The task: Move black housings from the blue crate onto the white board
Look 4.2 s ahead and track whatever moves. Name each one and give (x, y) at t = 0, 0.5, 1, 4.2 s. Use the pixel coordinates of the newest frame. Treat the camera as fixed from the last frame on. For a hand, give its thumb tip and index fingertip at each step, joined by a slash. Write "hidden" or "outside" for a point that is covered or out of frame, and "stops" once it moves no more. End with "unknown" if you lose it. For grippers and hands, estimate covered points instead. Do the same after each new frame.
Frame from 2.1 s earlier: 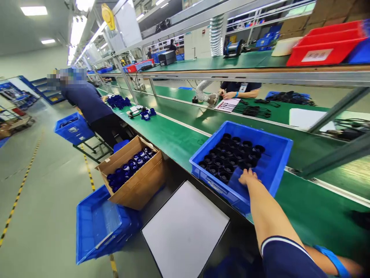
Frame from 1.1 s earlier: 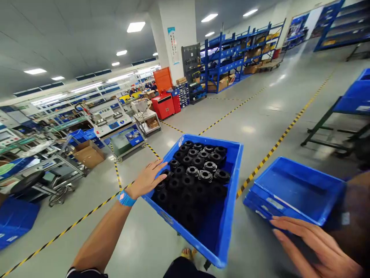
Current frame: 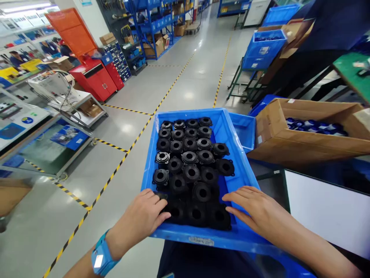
single black housing: (219, 216) (219, 216) (219, 216) (258, 258)
left hand: (169, 213)/(166, 208) (196, 204)/(196, 198) (199, 223)/(209, 190) outside/(263, 229)
right hand: (230, 204)/(225, 200) (237, 176)/(236, 173) (225, 189)/(228, 188) (288, 268)/(289, 241)

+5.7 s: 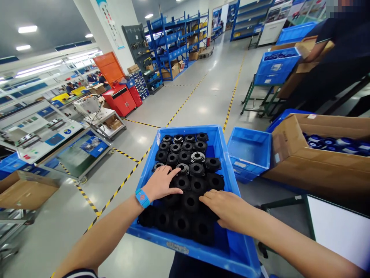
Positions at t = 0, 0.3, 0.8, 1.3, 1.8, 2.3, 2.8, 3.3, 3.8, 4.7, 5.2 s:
left hand: (183, 194)/(179, 169) (183, 193)/(178, 169) (183, 191)/(180, 167) (175, 181)/(173, 166) (158, 185)/(159, 183) (153, 198)/(160, 191) (157, 171)/(161, 170) (160, 179)/(159, 176) (158, 183)/(156, 181) (188, 183)/(188, 167) (184, 176)/(183, 157)
right hand: (220, 220)/(205, 205) (216, 215)/(203, 200) (220, 216)/(203, 195) (218, 217)/(209, 203) (225, 216)/(212, 206) (214, 208)/(208, 198) (181, 180)/(173, 182) (170, 182)/(172, 182) (168, 186)/(170, 181) (216, 190)/(213, 172) (217, 160)/(218, 156)

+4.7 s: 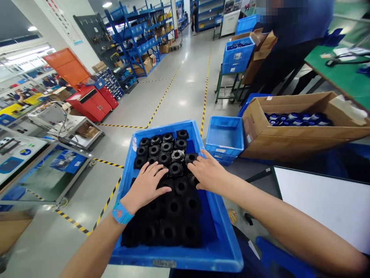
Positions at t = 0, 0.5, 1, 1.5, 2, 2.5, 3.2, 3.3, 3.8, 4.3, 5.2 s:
pair of black housings: (191, 164) (191, 164) (191, 164) (191, 164) (191, 164) (191, 164) (193, 178) (192, 178) (192, 172) (190, 159) (123, 175)
left hand: (170, 189)/(168, 171) (165, 181)/(162, 161) (122, 159)/(122, 153) (119, 159)/(125, 154) (140, 166)/(143, 165) (139, 164)/(142, 163) (129, 160)/(130, 158) (127, 159)/(128, 158) (130, 160)/(129, 157) (133, 160)/(134, 156) (106, 171)/(119, 164)
right hand: (198, 188)/(193, 171) (194, 158)/(194, 154) (175, 132)/(181, 129) (177, 127)/(181, 130) (180, 132)/(181, 128) (189, 152)/(188, 152) (197, 177)/(189, 167) (197, 176)/(189, 166) (195, 164)/(186, 159) (200, 158)/(194, 149) (192, 164)/(193, 163)

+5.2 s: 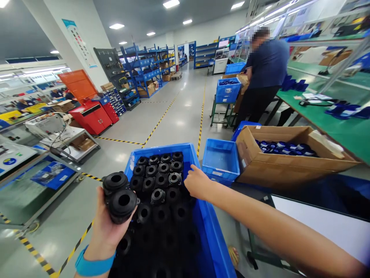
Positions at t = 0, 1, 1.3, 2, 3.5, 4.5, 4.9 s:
pair of black housings: (120, 195) (113, 205) (113, 204) (112, 201) (112, 200) (113, 198) (177, 194)
pair of black housings: hidden hidden hidden (171, 191) (171, 207) (162, 199) (291, 198)
left hand: (103, 190)/(118, 183) (89, 199)/(104, 189) (87, 201)/(101, 189) (87, 199)/(101, 189) stops
right hand: (191, 188)/(192, 187) (176, 195)/(162, 196) (184, 192)/(163, 196) (187, 190)/(162, 192) (167, 194)/(168, 196) (162, 199)/(164, 192) (301, 196)/(285, 185)

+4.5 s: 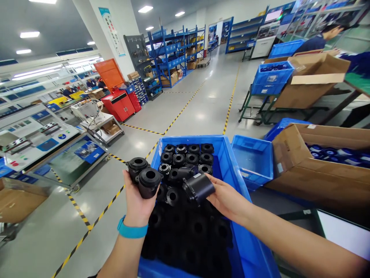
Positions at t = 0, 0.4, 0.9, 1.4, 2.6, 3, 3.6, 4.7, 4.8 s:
pair of black housings: (144, 176) (196, 183) (289, 195) (333, 250) hidden hidden (347, 241) stops
pair of black housings: (197, 185) outside outside outside hidden hidden outside stops
right hand: (198, 185)/(198, 179) outside/(369, 198) outside outside outside/(361, 205) (229, 189)/(221, 185) (215, 205)/(209, 194) (212, 192)/(206, 190) (215, 190)/(206, 188)

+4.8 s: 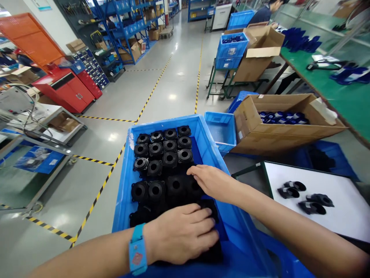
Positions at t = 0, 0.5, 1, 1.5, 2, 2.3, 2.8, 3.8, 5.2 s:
left hand: (210, 251)/(219, 233) (200, 263)/(207, 205) (196, 267)/(210, 218) (202, 259)/(211, 210) unknown
right hand: (197, 176)/(188, 176) (211, 178)/(210, 169) (191, 175)/(185, 165) (207, 184)/(196, 184) (198, 170)/(197, 171) (197, 169)/(199, 171) (202, 175)/(200, 172) unknown

